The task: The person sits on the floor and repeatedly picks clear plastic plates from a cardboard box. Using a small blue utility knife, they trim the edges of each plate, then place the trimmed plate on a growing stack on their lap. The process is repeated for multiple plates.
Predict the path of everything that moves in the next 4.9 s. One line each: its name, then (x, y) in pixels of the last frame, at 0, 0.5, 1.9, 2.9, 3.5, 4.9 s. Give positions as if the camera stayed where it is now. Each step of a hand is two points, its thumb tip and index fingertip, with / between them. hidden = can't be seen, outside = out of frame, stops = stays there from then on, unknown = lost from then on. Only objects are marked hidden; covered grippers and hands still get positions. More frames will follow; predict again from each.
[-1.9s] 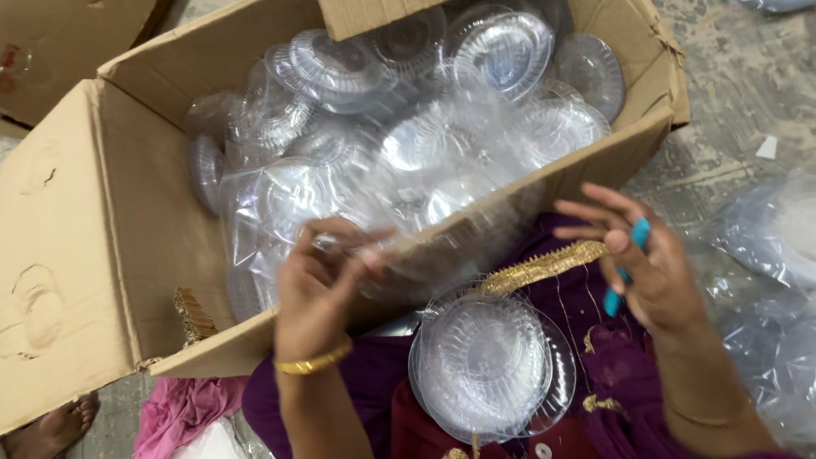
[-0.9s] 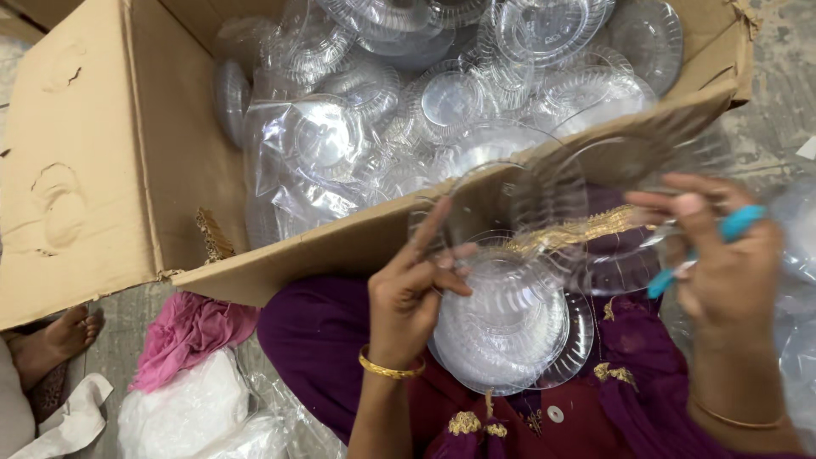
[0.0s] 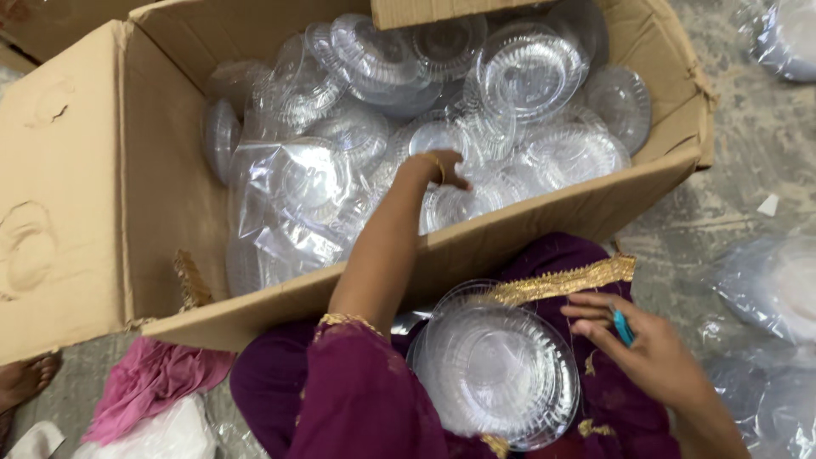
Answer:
small blue utility knife: (622, 328) (622, 295) (642, 382) (617, 338) (735, 341) (663, 400)
clear plastic plate: hidden hidden (463, 291) (474, 291) (465, 288) (492, 347)
clear plastic plate: hidden hidden (533, 299) (511, 305) (640, 254) outside
left hand: (470, 194)/(464, 159) (466, 182)/(464, 155) (404, 298)/(396, 255) (420, 306)/(402, 264) (392, 298)/(390, 258) (465, 398)/(498, 359)
right hand: (586, 326)/(576, 297) (589, 281)/(584, 266) (593, 336)/(568, 334) (573, 307)/(561, 294) (715, 281)/(704, 275) (663, 422)/(616, 400)

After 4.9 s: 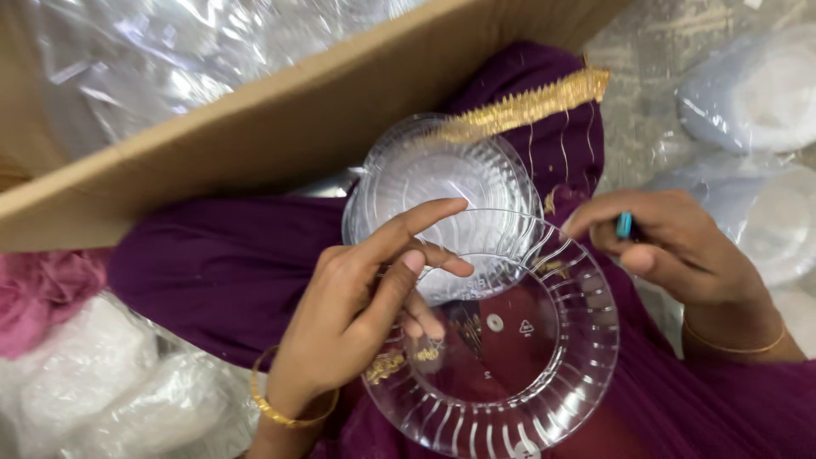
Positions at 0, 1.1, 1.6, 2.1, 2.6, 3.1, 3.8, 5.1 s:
small blue utility knife: (625, 226) (602, 298) (590, 281) (608, 287) (607, 239) (636, 221) (632, 225) (641, 258)
clear plastic plate: (487, 337) (492, 378) (493, 375) (500, 357) (481, 335) (541, 318) (542, 326) (525, 340)
left hand: (411, 256)/(449, 206) (410, 311)/(454, 260) (413, 310)/(450, 258) (391, 302)/(412, 241) (481, 237)/(501, 258) (532, 222)/(540, 256) (541, 227)/(542, 261) (512, 242)/(517, 274)
right hand: (623, 247)/(574, 231) (620, 302)/(585, 324) (603, 282)/(568, 299) (614, 295)/(565, 297) (606, 258)/(562, 221) (705, 330)/(629, 234) (706, 341)/(602, 228) (692, 352)/(637, 266)

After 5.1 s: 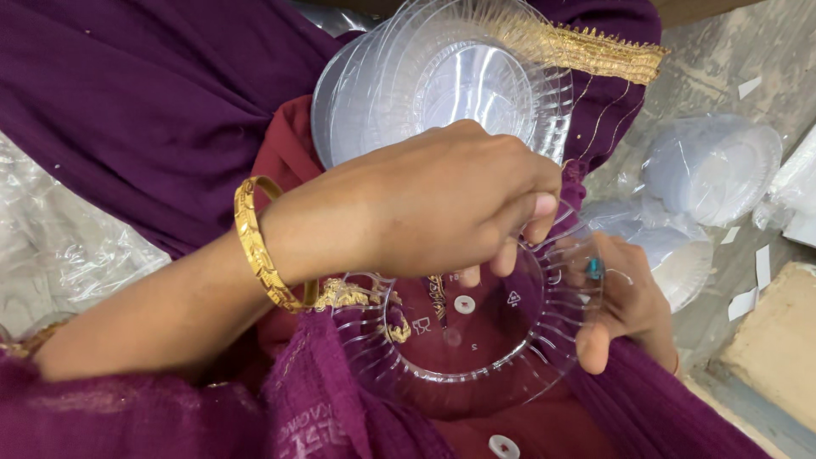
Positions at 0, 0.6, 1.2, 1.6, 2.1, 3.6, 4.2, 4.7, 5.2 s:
small blue utility knife: (594, 268) (575, 297) (580, 275) (559, 260) (550, 267) (535, 292) (526, 298) (522, 307) (506, 329)
clear plastic plate: (464, 306) (445, 303) (453, 289) (422, 291) (411, 308) (395, 321) (388, 316) (385, 319) (372, 306)
left hand: (539, 196)/(514, 234) (500, 176)/(489, 220) (466, 160)/(488, 178) (481, 197)/(466, 212) (474, 186)/(463, 222) (454, 189)/(458, 213) (438, 178)/(427, 215) (425, 185)/(425, 211) (386, 164)/(397, 197)
right hand: (602, 366)/(581, 273) (552, 318)/(557, 269) (569, 375)/(562, 264) (554, 386)/(548, 265) (546, 398)/(543, 270) (519, 398)/(532, 278) (504, 404)/(520, 296) (500, 418)/(521, 308) (491, 382)/(484, 306)

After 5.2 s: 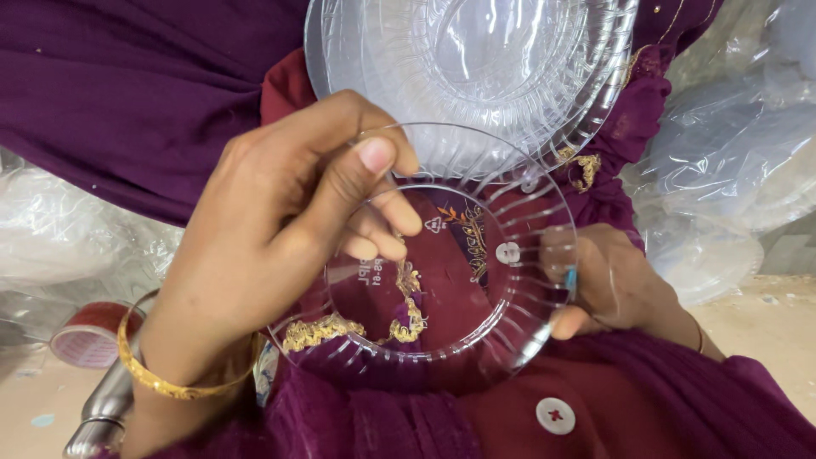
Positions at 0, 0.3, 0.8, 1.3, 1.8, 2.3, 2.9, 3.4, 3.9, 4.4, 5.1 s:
small blue utility knife: (570, 277) (727, 202) (717, 66) (651, 18) outside outside hidden hidden outside outside outside
clear plastic plate: (421, 265) (439, 202) outside (442, 2) stops
left hand: (377, 136)/(404, 168) (359, 81)/(387, 111) outside outside outside outside unknown
right hand: (555, 337)/(543, 252) (706, 222)/(703, 194) (675, 52)/(709, 9) (593, 33)/outside outside outside unknown

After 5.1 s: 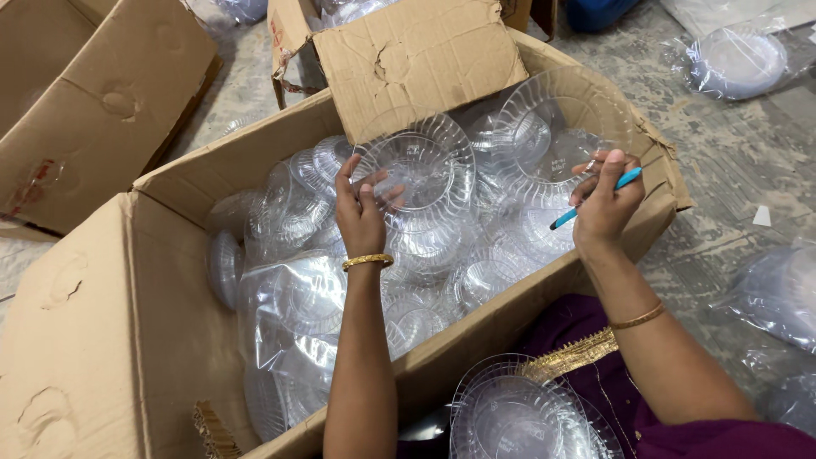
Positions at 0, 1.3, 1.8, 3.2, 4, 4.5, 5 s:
small blue utility knife: (597, 198) (632, 224) (556, 192) (579, 181) (556, 179) (556, 186) (573, 343)
clear plastic plate: (413, 168) (522, 446) (522, 446) hidden hidden hidden hidden
clear plastic plate: (561, 134) (530, 452) (530, 452) hidden hidden hidden hidden
clear plastic plate: hidden (445, 262) (439, 233) (518, 456) (527, 451) stops
small stack of clear plastic plates: hidden (563, 221) (563, 221) (563, 221) (567, 217) (540, 238) (445, 285)
left hand: (366, 185)/(357, 156) (483, 296)/(470, 263) (432, 220)/(433, 219) (475, 411)/(496, 387) (397, 290)/(396, 276) (396, 285)/(395, 271) (392, 282)/(395, 246)
right hand: (618, 152)/(599, 160) (588, 225)/(584, 235) (548, 214)/(558, 211) (554, 200)/(567, 186) (538, 222)/(538, 175) (551, 222)/(559, 193) (531, 321)/(528, 295)

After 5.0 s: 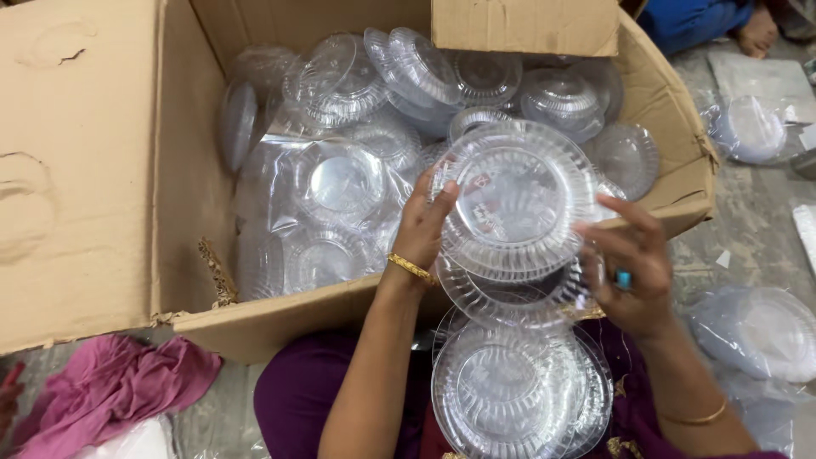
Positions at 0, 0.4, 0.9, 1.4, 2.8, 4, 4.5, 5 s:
small blue utility knife: (624, 279) (624, 282) (693, 301) (771, 336) (665, 437) outside outside outside
small stack of clear plastic plates: (513, 199) (463, 169) (422, 150) (436, 182) (518, 386) stops
clear plastic plate: (516, 258) (519, 251) (565, 263) (679, 254) outside outside outside outside
left hand: (457, 180)/(453, 155) (409, 169)/(395, 151) (352, 180)/(352, 157) (364, 180)/(361, 153) (572, 432)/(615, 406) (581, 448)/(632, 425) (557, 449)/(609, 414) outside/(586, 424)
right hand: (586, 252)/(594, 229) (584, 252)/(574, 238) (648, 266)/(633, 253) (768, 273)/(749, 259) outside/(660, 458) outside outside outside

